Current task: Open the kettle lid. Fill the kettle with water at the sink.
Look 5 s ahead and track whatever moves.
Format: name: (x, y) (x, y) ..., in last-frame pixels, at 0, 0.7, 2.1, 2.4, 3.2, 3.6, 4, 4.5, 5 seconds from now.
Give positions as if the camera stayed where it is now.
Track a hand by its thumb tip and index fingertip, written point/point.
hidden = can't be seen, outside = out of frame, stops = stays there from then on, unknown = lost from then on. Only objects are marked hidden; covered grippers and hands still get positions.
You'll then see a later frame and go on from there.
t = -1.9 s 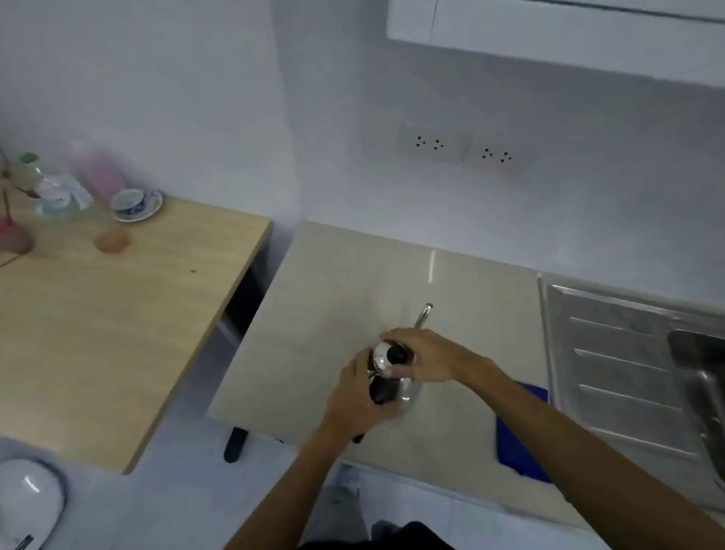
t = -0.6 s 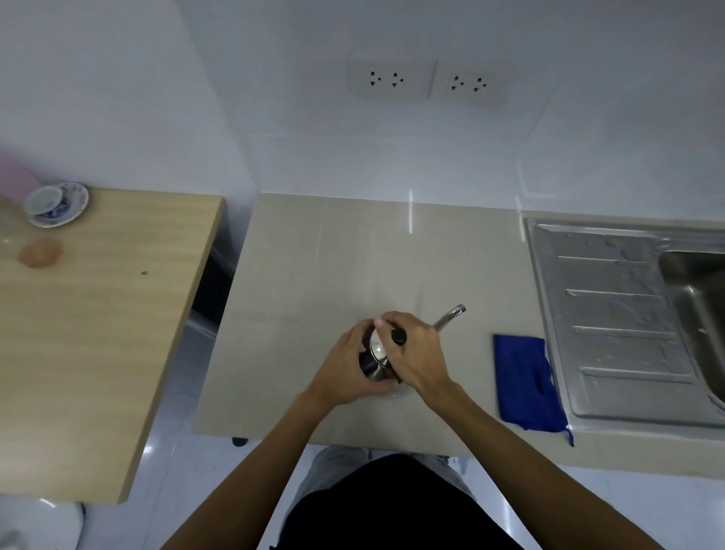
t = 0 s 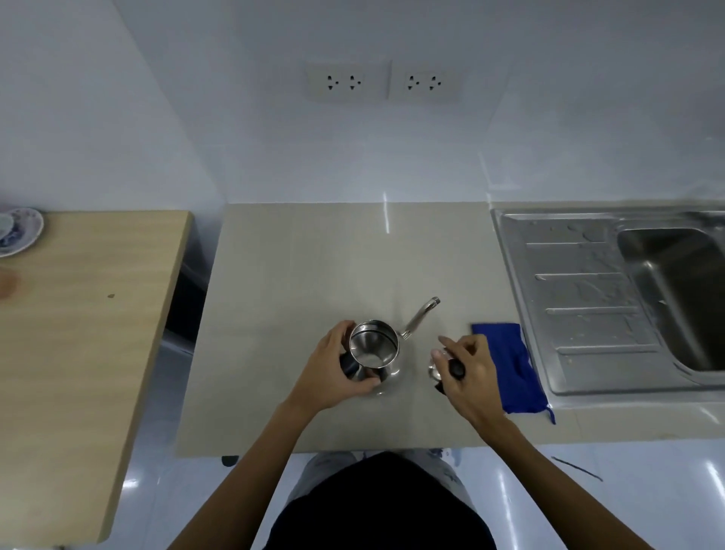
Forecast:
stainless steel gooseneck kettle: (374, 354) (376, 355) (418, 344) (555, 374) outside outside outside outside outside
steel kettle lid with black knob: (446, 370) (440, 383) stops
left hand: (379, 378)/(360, 329) (380, 381)/(354, 325) (376, 356)/(385, 390) (532, 382)/(517, 417) outside outside outside outside outside
right hand: (436, 352)/(443, 340) (434, 377)/(442, 371) (445, 315)/(423, 320) (585, 343)/(551, 340) outside outside outside outside outside

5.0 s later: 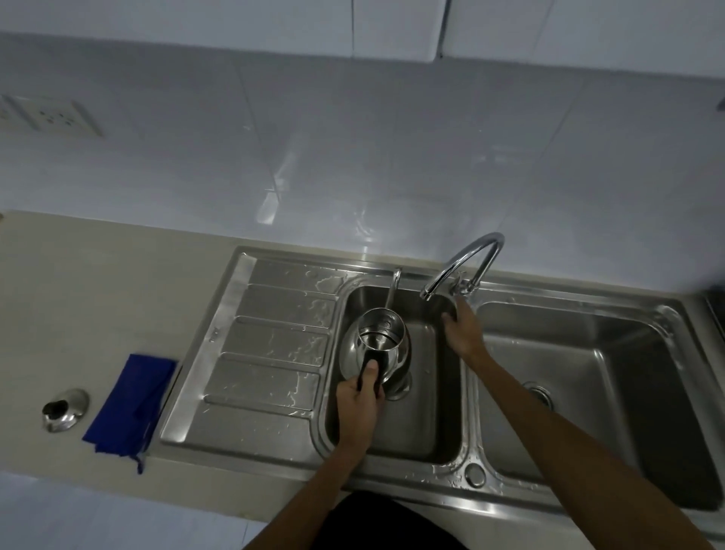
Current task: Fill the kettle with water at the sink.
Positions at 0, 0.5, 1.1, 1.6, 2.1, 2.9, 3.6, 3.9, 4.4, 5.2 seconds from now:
stainless steel gooseneck kettle: (377, 344) (400, 331) (413, 327) stops
left hand: (371, 365)/(383, 389) (390, 361)/(404, 376) (402, 352)/(417, 372) (406, 350)/(421, 368) (406, 348)/(420, 365) (411, 347)/(427, 368) stops
right hand: (444, 318)/(448, 298) (455, 309)/(460, 273) (455, 302)/(452, 267) (440, 315)/(420, 337) (436, 307)/(419, 327) (438, 308)/(420, 326) (442, 310)/(429, 327) stops

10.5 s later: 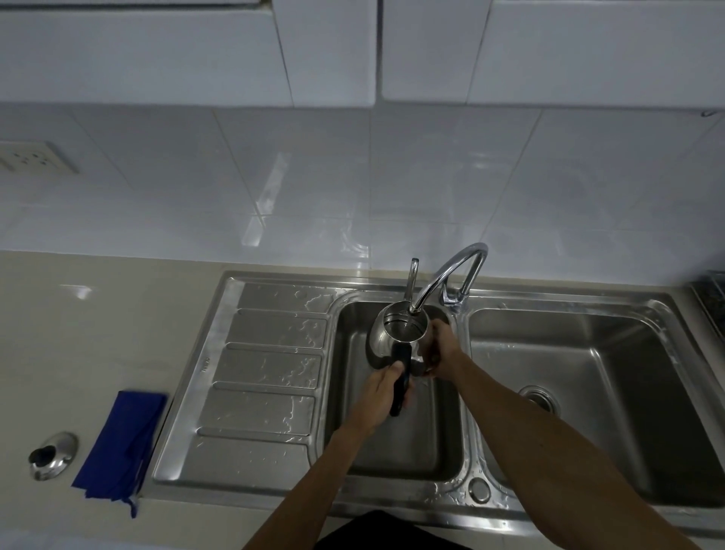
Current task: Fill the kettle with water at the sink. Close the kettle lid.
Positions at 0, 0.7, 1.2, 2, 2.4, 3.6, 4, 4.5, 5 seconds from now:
stainless steel gooseneck kettle: (401, 338) (402, 336) (404, 332) (373, 351) (289, 384) outside outside outside outside
left hand: (400, 362)/(412, 385) (391, 368)/(403, 381) (394, 358)/(405, 376) (361, 381)/(373, 398) (257, 422)/(266, 444) outside outside outside outside
right hand: (426, 321)/(413, 338) (433, 304)/(437, 301) (433, 292)/(441, 274) (428, 327)/(422, 325) (308, 335)/(308, 344) outside/(19, 364) (13, 361)/(35, 361) (10, 383)/(48, 369) (18, 477)/(37, 450)

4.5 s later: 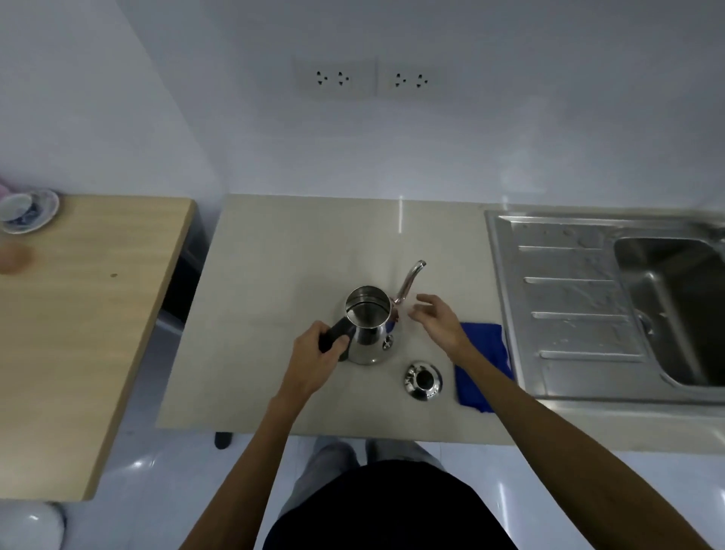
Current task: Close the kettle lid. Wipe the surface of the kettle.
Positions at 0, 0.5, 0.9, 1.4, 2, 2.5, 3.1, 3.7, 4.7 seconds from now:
stainless steel gooseneck kettle: (369, 325) (366, 324) (363, 325) (358, 333) (357, 335) (361, 331) (382, 330) (384, 333) (378, 327)
steel kettle lid with black knob: (423, 381) (423, 381) (427, 341) (364, 305) (364, 308) (378, 306) stops
blue cloth: (483, 365) (483, 365) (483, 365) (483, 365) (483, 365) (483, 365) (488, 360) (477, 362) (387, 337)
left hand: (344, 339)/(335, 344) (366, 343)/(347, 297) (364, 339)/(348, 298) (364, 341)/(347, 300) (363, 339)/(345, 297) (365, 341)/(345, 300) (380, 316)/(370, 287) (384, 312)/(385, 292) (370, 297)/(381, 292)
right hand: (407, 311)/(414, 300) (426, 395)/(425, 373) (431, 349)/(438, 330) (365, 303)/(369, 289) (370, 304)/(375, 293) (382, 304)/(395, 286) (450, 357)/(470, 339) (463, 346)/(474, 332) (409, 321)/(405, 309)

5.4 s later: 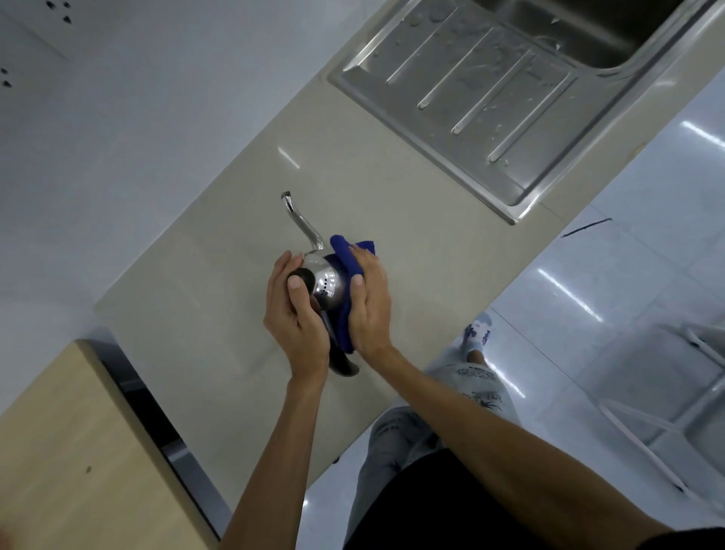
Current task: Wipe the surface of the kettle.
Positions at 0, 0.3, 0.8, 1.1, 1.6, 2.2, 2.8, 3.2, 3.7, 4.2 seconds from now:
stainless steel gooseneck kettle: (328, 290) (331, 289) (329, 295) (332, 295) (334, 280) (332, 287) (323, 265) (320, 265) (318, 263) (317, 260)
blue cloth: (349, 284) (360, 281) (348, 285) (357, 257) (387, 244) (410, 275) (348, 254) (342, 252) (337, 246) (344, 252)
left hand: (291, 278)/(298, 257) (293, 279)/(303, 262) (296, 277)/(301, 257) (305, 273)/(294, 256) (300, 256)/(294, 229) (281, 248)/(246, 242) (284, 232)/(261, 206) (282, 231)/(256, 207) (283, 229)/(262, 202) (274, 230)/(265, 196)
right hand: (356, 275)/(348, 255) (341, 246)/(329, 245) (317, 242)/(311, 245) (344, 208)/(348, 216) (364, 191)/(359, 226) (422, 219)/(408, 248) (347, 228)/(339, 213) (329, 216)/(320, 214) (323, 217)/(305, 225) (332, 225)/(313, 228)

